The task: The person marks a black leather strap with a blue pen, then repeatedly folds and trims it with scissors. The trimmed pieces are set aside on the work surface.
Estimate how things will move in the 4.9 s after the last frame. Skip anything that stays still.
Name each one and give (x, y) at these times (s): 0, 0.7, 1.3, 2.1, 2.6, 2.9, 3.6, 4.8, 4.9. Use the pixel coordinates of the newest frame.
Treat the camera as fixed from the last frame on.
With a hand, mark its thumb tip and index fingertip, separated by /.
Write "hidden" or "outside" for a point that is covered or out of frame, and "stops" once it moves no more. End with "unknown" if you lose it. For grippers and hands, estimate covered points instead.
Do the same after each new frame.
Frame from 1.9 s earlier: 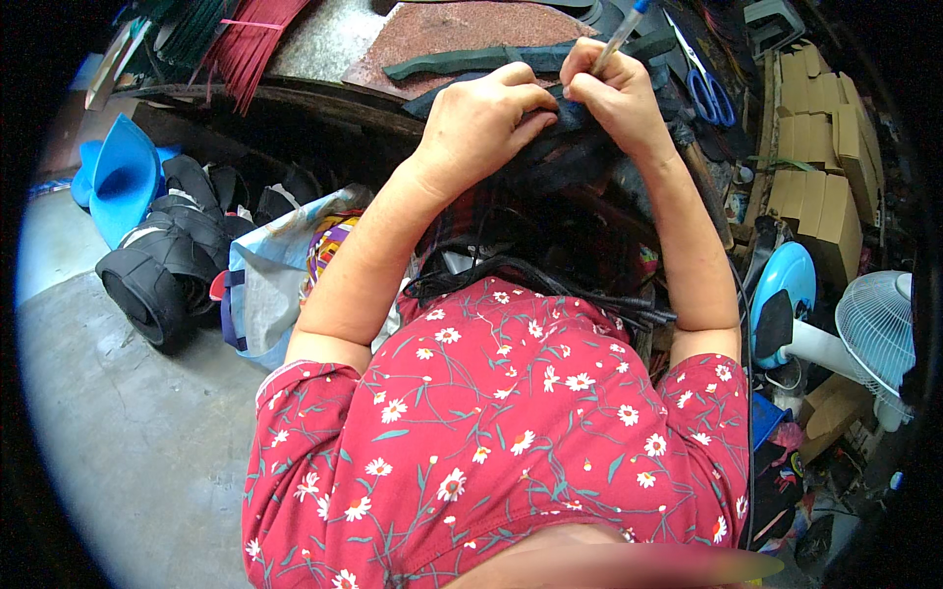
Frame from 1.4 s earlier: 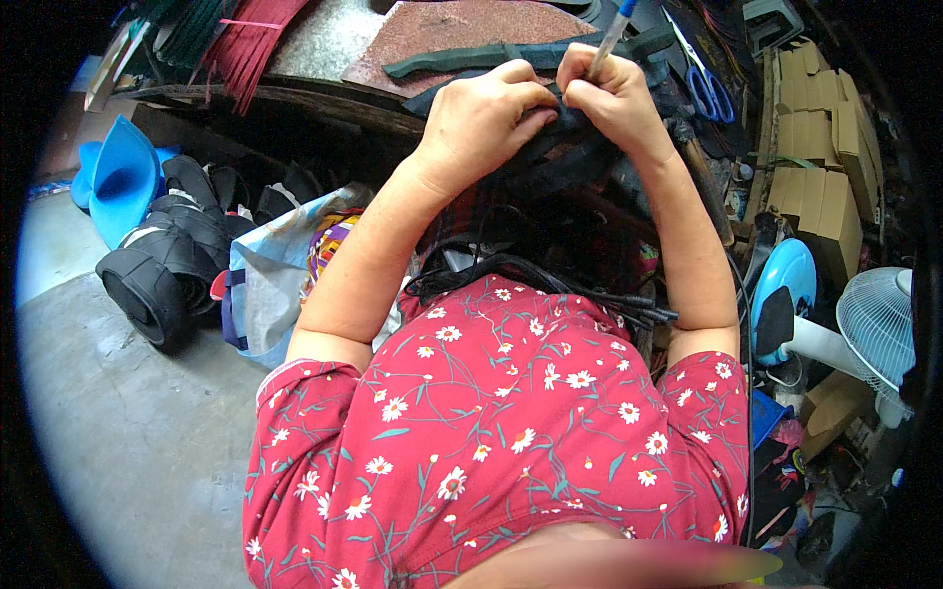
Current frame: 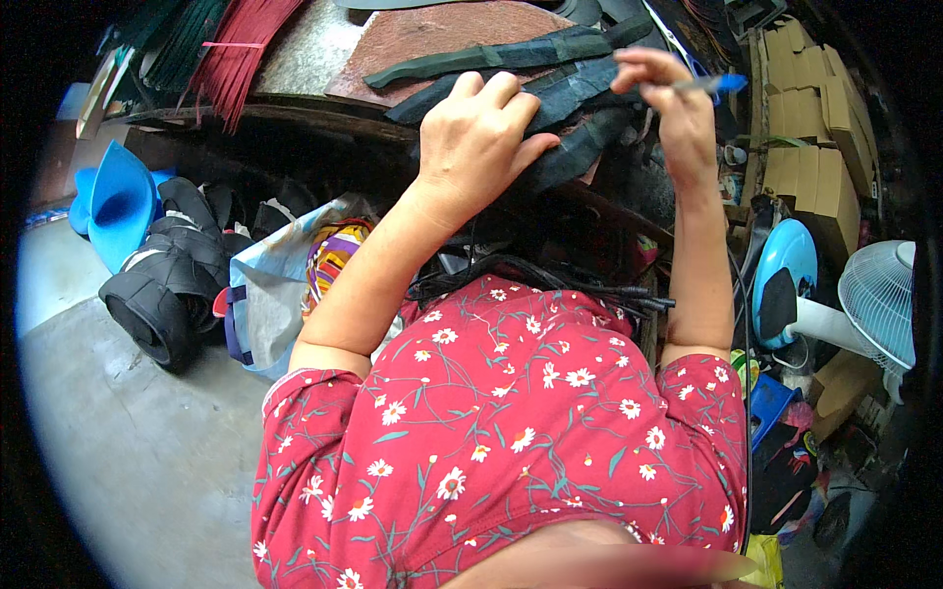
blue ballpoint pen: (690, 87) (640, 160) (667, 88) (617, 52) (614, 50) (617, 46) (650, 9) hidden hidden
black leather strap: (582, 146) (570, 146) (571, 135) (569, 135) (571, 133) (571, 132) (546, 93) (556, 95) (565, 100)
left hand: (544, 142)/(523, 116) (541, 187)/(561, 162) (535, 163)/(546, 143) (535, 158)/(548, 138) (533, 157)/(548, 135) (533, 156)/(546, 136) (492, 94)/(519, 80) (544, 39)/(558, 51) (536, 31)/(559, 52)
right hand: (646, 85)/(620, 55) (626, 137)/(622, 114) (595, 78)/(595, 72) (561, 82)/(565, 87) (558, 77)/(560, 83) (566, 64)/(567, 66) (676, 57)/(673, 39) (572, 109)/(566, 121) (577, 103)/(571, 117)

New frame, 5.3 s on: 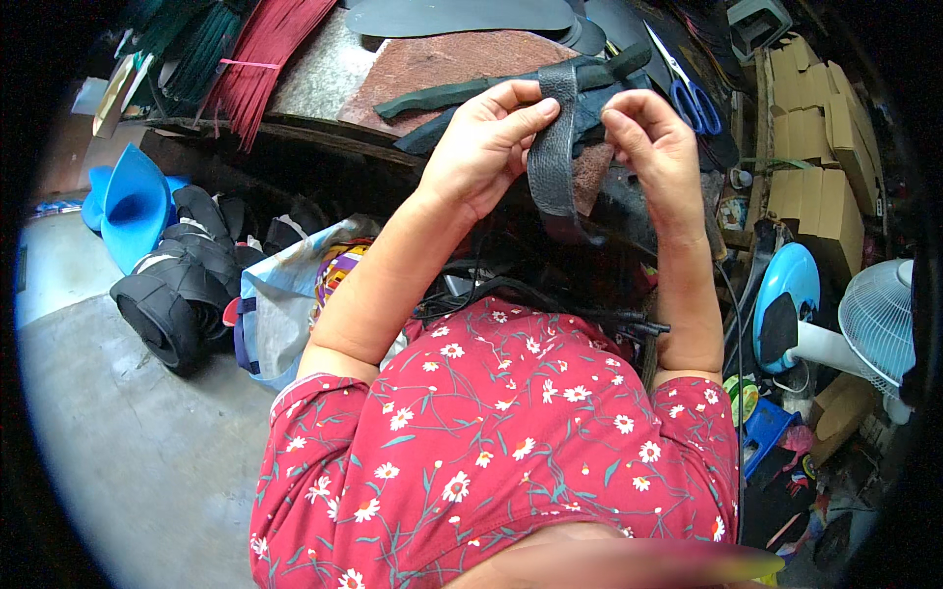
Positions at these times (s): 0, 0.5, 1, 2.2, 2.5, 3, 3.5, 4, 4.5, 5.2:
blue-handled scissors: (684, 84) (684, 84) (684, 84) (684, 84) (684, 84) (684, 84) (684, 84) (682, 85) (637, 180) (650, 160)
black leather strap: (553, 133) (560, 124) (566, 116) (582, 139) (591, 147) (589, 146) (598, 126) (566, 99) (548, 96) (547, 109)
left hand: (548, 98)/(555, 102) (557, 100)/(556, 103) (565, 92)/(572, 88) (580, 107)/(582, 112) (587, 112)/(579, 115) (586, 116)/(574, 119) (595, 101)/(586, 101) (563, 60)/(558, 45) (551, 53)/(539, 37) (565, 74)/(555, 52)
right hand: (599, 116)/(595, 111) (587, 101)/(579, 101) (599, 94)/(584, 82) (608, 117)/(602, 104) (617, 115)/(618, 105) (617, 118)/(616, 113) (682, 105)/(683, 105) (688, 103)/(705, 114) (647, 230)/(620, 211) (642, 195)/(646, 199)

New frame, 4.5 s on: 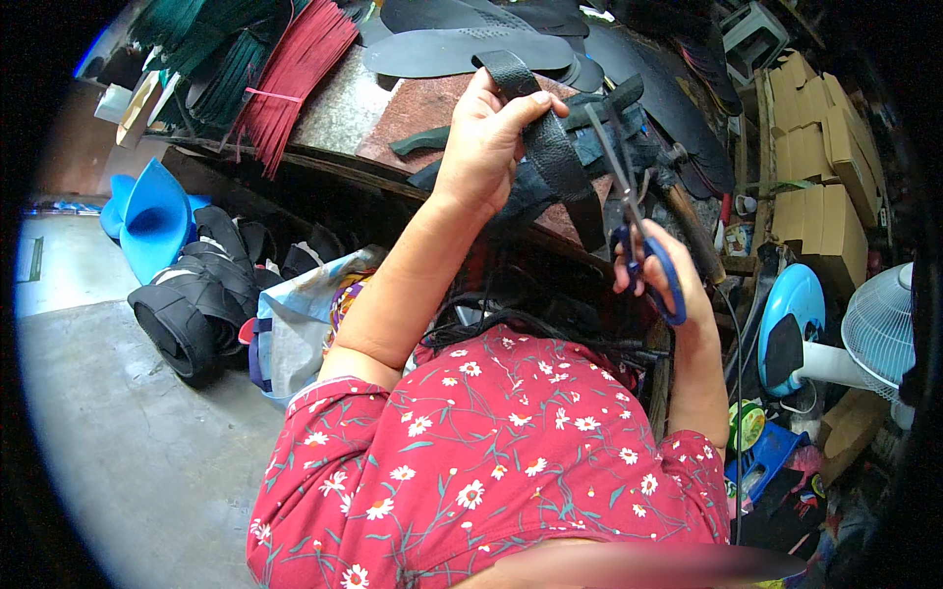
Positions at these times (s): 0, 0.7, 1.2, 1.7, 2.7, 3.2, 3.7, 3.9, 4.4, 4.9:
blue-handled scissors: (631, 211) (644, 192) (678, 132) (682, 136) (682, 136) (682, 136) (686, 131) (694, 151) (619, 178) (580, 97)
black leather strap: (545, 135) (549, 147) (546, 118) (570, 142) (582, 159) (601, 150) (554, 123) (523, 104) (534, 104) (468, 119)
left hand: (547, 94)/(536, 79) (560, 114)/(552, 92) (530, 71)/(528, 69) (565, 145)/(564, 146) (574, 154)/(583, 141) (591, 160)/(583, 146) (548, 110)/(544, 81) (516, 90)/(512, 60) (530, 98)/(520, 75) (416, 74)/(403, 65)
right hand: (640, 258)/(619, 241) (638, 225)/(643, 229) (673, 142)/(677, 136) (597, 180)/(596, 183) (607, 167)/(609, 155) (639, 174)/(644, 164) (685, 156)/(695, 161) (684, 206)/(670, 185) (661, 218)/(621, 230) (566, 175)/(577, 134)

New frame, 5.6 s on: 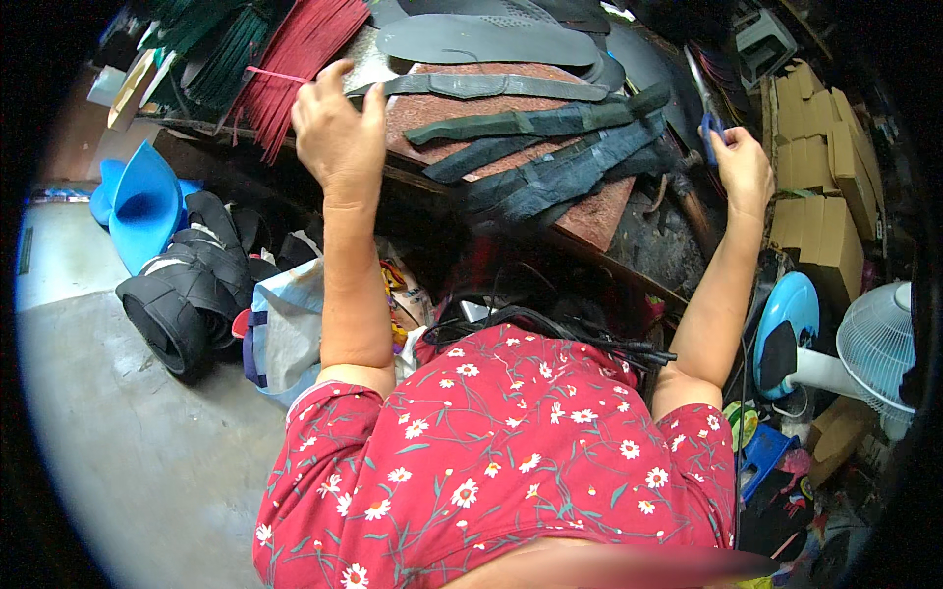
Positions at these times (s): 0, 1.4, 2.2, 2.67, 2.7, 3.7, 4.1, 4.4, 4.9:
blue-handled scissors: (707, 115) (716, 142) stops
black leather strap: (533, 122) (584, 122) (595, 136) (613, 157) (614, 158) (630, 163) (611, 136) (614, 148) (603, 142)
left hand: (390, 87)/(361, 65) (576, 103)/(578, 100) (594, 117)/(598, 120) (610, 142)/(606, 140) (610, 142)/(606, 140) (626, 144)/(615, 141) (605, 100)/(596, 95) (599, 124)/(611, 131) (604, 152)/(604, 144)
right hand: (704, 129)/(724, 140) (612, 123)/(602, 101) (629, 138)/(622, 122) (644, 150)/(648, 144) (648, 149)/(652, 143) (656, 156)/(655, 151) (632, 201)/(622, 174) (633, 158)/(628, 160) (626, 176)/(621, 177)

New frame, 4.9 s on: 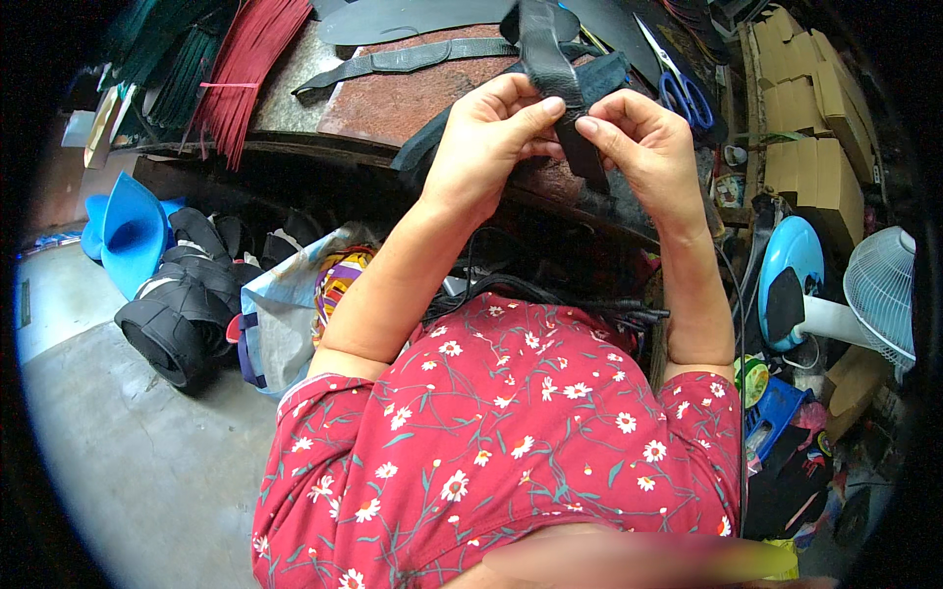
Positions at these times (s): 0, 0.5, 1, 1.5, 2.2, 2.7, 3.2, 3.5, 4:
blue-handled scissors: (673, 74) (673, 74) (673, 74) (673, 74) (667, 69) (676, 78) (620, 140) (630, 162) (631, 150)
black leather strap: (558, 91) (557, 107) (565, 112) (565, 111) (510, 79) (515, 77) (526, 75) (531, 79) (534, 86)
left hand: (556, 99)/(557, 92) (550, 100)/(559, 89) (558, 98)/(555, 96) (553, 92)/(554, 79) (515, 66)/(502, 40) (515, 65)/(510, 47) (524, 55)/(511, 35) (530, 56)/(512, 30) (538, 76)/(525, 51)
right hand: (584, 122)/(580, 124) (581, 120)/(582, 106) (591, 121)/(588, 104) (641, 95)/(644, 86) (665, 98)/(690, 91) (680, 103)/(699, 103) (661, 210)/(637, 189) (667, 222)/(622, 201) (669, 193)/(626, 198)

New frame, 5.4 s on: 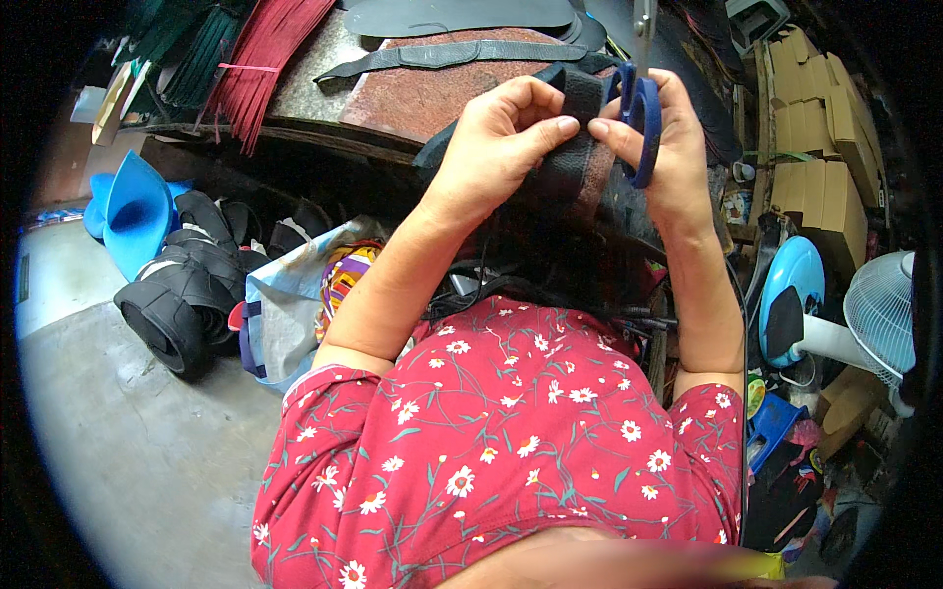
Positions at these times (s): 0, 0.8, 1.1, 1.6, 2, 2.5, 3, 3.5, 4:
blue-handled scissors: (641, 71) (583, 169) (636, 96) (599, 23) (511, 6) (550, 50) (620, 26) (672, 59) (680, 73)
black leather strap: (575, 125) (491, 91) (405, 96) (439, 54) (432, 51) (438, 43) (459, 51) stops
black leather strap: (494, 111) (494, 111) (494, 111) (494, 111) (494, 111) (494, 111) (494, 111) (533, 87) (538, 68)
left hand: (572, 121)/(567, 108) (475, 77)/(453, 53) (393, 91)/(330, 49) (360, 37)/(353, 28) (356, 47)/(321, 32) (443, 15)/(443, 11) outside (504, 92)/(492, 79) (527, 56)/(530, 52)
right hand: (600, 121)/(622, 81) (639, 205)/(600, 211) (622, 152)/(622, 121) (570, 83)/(590, 48) (540, 36)/(559, 11) (574, 79)/(599, 52) (638, 53)/(659, 46) (672, 65)/(681, 65) (587, 78)/(571, 106)

